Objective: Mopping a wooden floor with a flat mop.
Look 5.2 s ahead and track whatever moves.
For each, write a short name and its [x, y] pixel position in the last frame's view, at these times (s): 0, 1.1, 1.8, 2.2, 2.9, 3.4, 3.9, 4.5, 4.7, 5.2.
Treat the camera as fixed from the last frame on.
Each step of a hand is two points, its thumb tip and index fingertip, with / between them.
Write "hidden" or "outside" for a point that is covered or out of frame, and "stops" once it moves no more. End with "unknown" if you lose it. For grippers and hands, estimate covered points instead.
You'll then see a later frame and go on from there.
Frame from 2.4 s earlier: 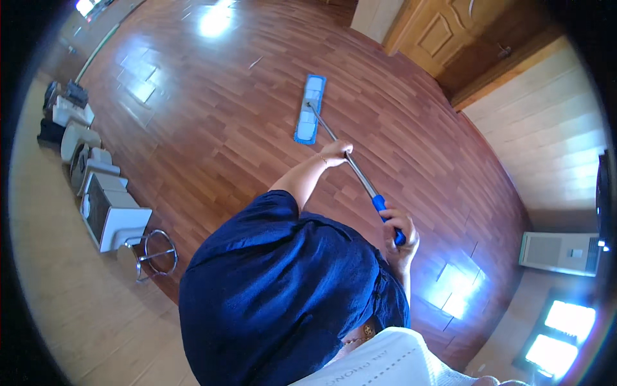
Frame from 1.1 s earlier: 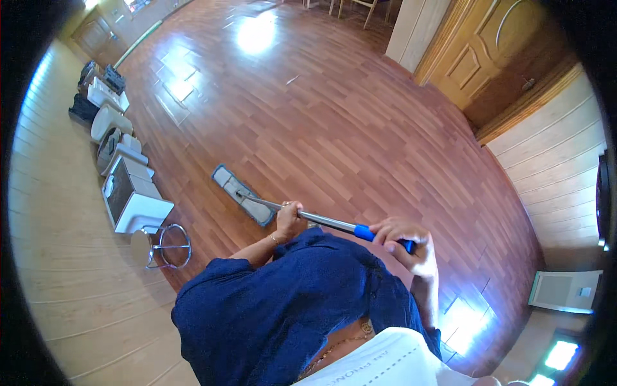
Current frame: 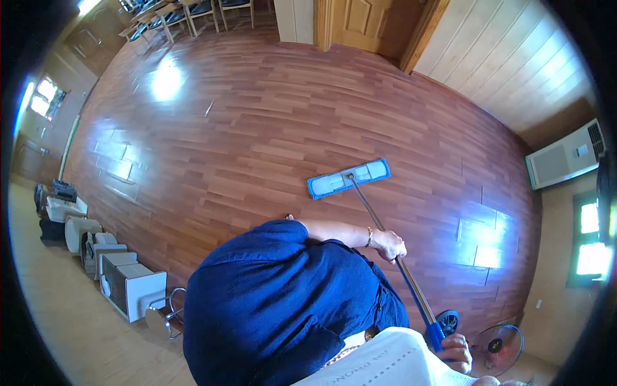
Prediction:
blue flat mop with metal handle: [400, 262] [265, 147] [257, 180] [359, 217] [426, 305] [445, 268] [455, 184] [410, 128] [385, 120] [383, 121]
left hand: [390, 264]/[395, 258] [280, 149]/[272, 146] [268, 184]/[258, 188] [351, 224]/[346, 217] [406, 304]/[413, 298] [429, 269]/[429, 269] [443, 192]/[443, 193] [397, 142]/[390, 138] [372, 133]/[365, 130] [364, 135]/[358, 133]
right hand: [433, 363]/[441, 356] [276, 188]/[272, 177] [301, 205]/[293, 201] [426, 311]/[419, 298] outside [444, 330]/[441, 333] [470, 216]/[476, 219] [465, 161]/[464, 154] [440, 145]/[439, 140] [441, 138]/[439, 138]

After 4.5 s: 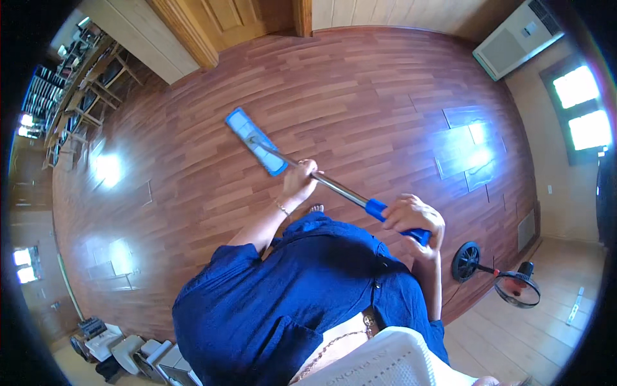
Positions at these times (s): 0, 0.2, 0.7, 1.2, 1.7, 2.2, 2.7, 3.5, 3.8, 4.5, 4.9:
blue flat mop with metal handle: [321, 178] [288, 185] [287, 185] [387, 188] [448, 243] [452, 297] [377, 300] [292, 331] [307, 347] [424, 362] [446, 372]
left hand: [321, 173]/[311, 173] [290, 177]/[281, 180] [284, 182]/[276, 185] [373, 177]/[367, 174] [431, 226]/[430, 221] [433, 272]/[430, 268] [366, 261]/[356, 263] [280, 298]/[274, 303] [293, 315]/[288, 320] [420, 333]/[412, 331] [439, 348]/[441, 346]
right hand: [400, 242]/[397, 231] [358, 233]/[355, 224] [358, 215]/[356, 213] [429, 262]/[432, 258] [456, 316]/[459, 315] [463, 376]/[473, 367] [419, 372]/[423, 366] [337, 375]/[332, 369] [354, 384]/[351, 381] outside outside

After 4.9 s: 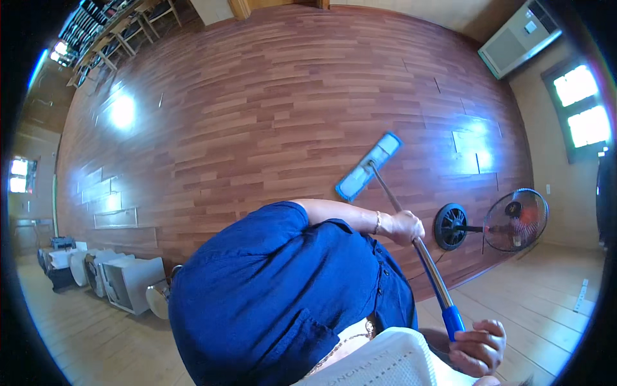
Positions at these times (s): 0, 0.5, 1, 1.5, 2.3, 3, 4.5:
blue flat mop with metal handle: [419, 245] [371, 250] [245, 218] [205, 239] [225, 246] [206, 275] [366, 232]
left hand: [408, 243]/[411, 239] [373, 242]/[372, 238] [272, 204]/[265, 207] [227, 228]/[223, 230] [257, 206]/[249, 218] [161, 328]/[128, 296] [308, 225]/[310, 217]
right hand: [447, 362]/[454, 355] [439, 379]/[441, 366] [291, 319]/[287, 290] [244, 268]/[231, 267] [270, 360]/[215, 359] [215, 283]/[216, 270] [354, 223]/[360, 232]

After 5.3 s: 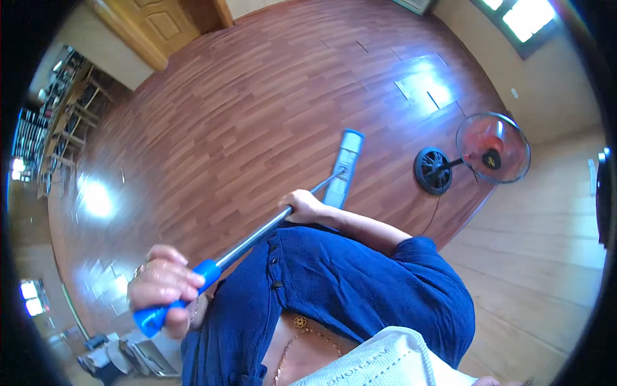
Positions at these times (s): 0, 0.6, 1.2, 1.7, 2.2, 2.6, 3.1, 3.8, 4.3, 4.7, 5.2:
blue flat mop with metal handle: [285, 213] [235, 217] [315, 125] [333, 109] [332, 67] [271, 76] [199, 184] [213, 142] [280, 67] [312, 62] [301, 81]
left hand: [182, 322]/[172, 295] [196, 363]/[165, 331] [270, 159]/[268, 144] [289, 118]/[287, 108] [318, 72]/[312, 66] [265, 67]/[251, 61] [203, 189]/[147, 182] [221, 162]/[175, 145] [275, 75]/[263, 65] [285, 63]/[279, 56] [255, 77]/[252, 66]
right hand: [286, 217]/[287, 213] [247, 227]/[248, 219] [316, 138]/[327, 132] [337, 118]/[345, 121] [331, 84]/[337, 82] [279, 100]/[283, 95] [229, 212]/[226, 206] [227, 172]/[230, 168] [280, 88]/[284, 85] [313, 82]/[318, 80] [304, 106]/[313, 105]

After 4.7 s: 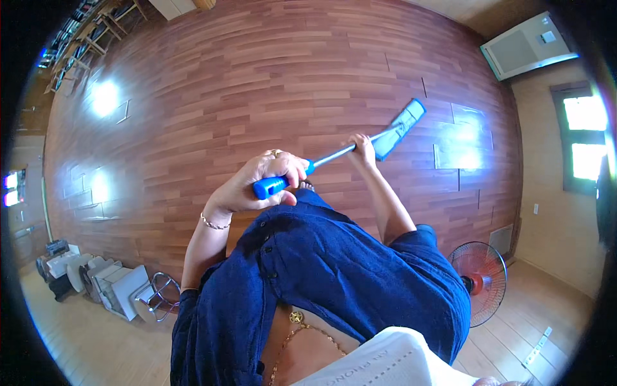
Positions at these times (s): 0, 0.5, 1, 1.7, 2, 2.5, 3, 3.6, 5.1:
blue flat mop with metal handle: [348, 149] [311, 206] [245, 238] [186, 313] [234, 279] [244, 270] [219, 305] [227, 345] [216, 269]
left hand: [294, 203]/[291, 189] [233, 278]/[231, 265] [232, 349]/[209, 346] [242, 314]/[218, 313] [281, 233]/[270, 227] [277, 230]/[269, 230] [238, 260]/[238, 265] [247, 298]/[243, 300] [251, 223]/[244, 226]
right hand: [343, 145]/[350, 145] [313, 190]/[323, 192] [256, 213]/[266, 204] [221, 349]/[152, 291] outside outside [265, 375]/[232, 359] outside/[169, 383] outside/[269, 381]

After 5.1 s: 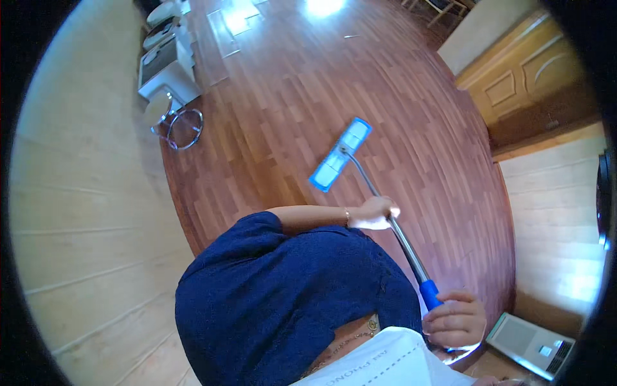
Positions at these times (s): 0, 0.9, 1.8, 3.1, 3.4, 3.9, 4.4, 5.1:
blue flat mop with metal handle: [392, 221] [403, 158] [322, 144] [444, 173] [429, 142] [364, 88] [322, 78] [349, 79]
left hand: [392, 222]/[387, 218] [394, 148]/[388, 152] [312, 151]/[303, 154] [424, 193]/[425, 187] [415, 160]/[413, 155] [359, 104]/[358, 100] [321, 95]/[315, 95] [343, 100]/[336, 100]
right hand: [418, 367]/[437, 336] [436, 240]/[449, 221] [403, 140]/[399, 138] [509, 246]/[509, 234] [484, 182]/[480, 186] [390, 119]/[392, 113] [373, 95]/[371, 87] [419, 86]/[419, 82]

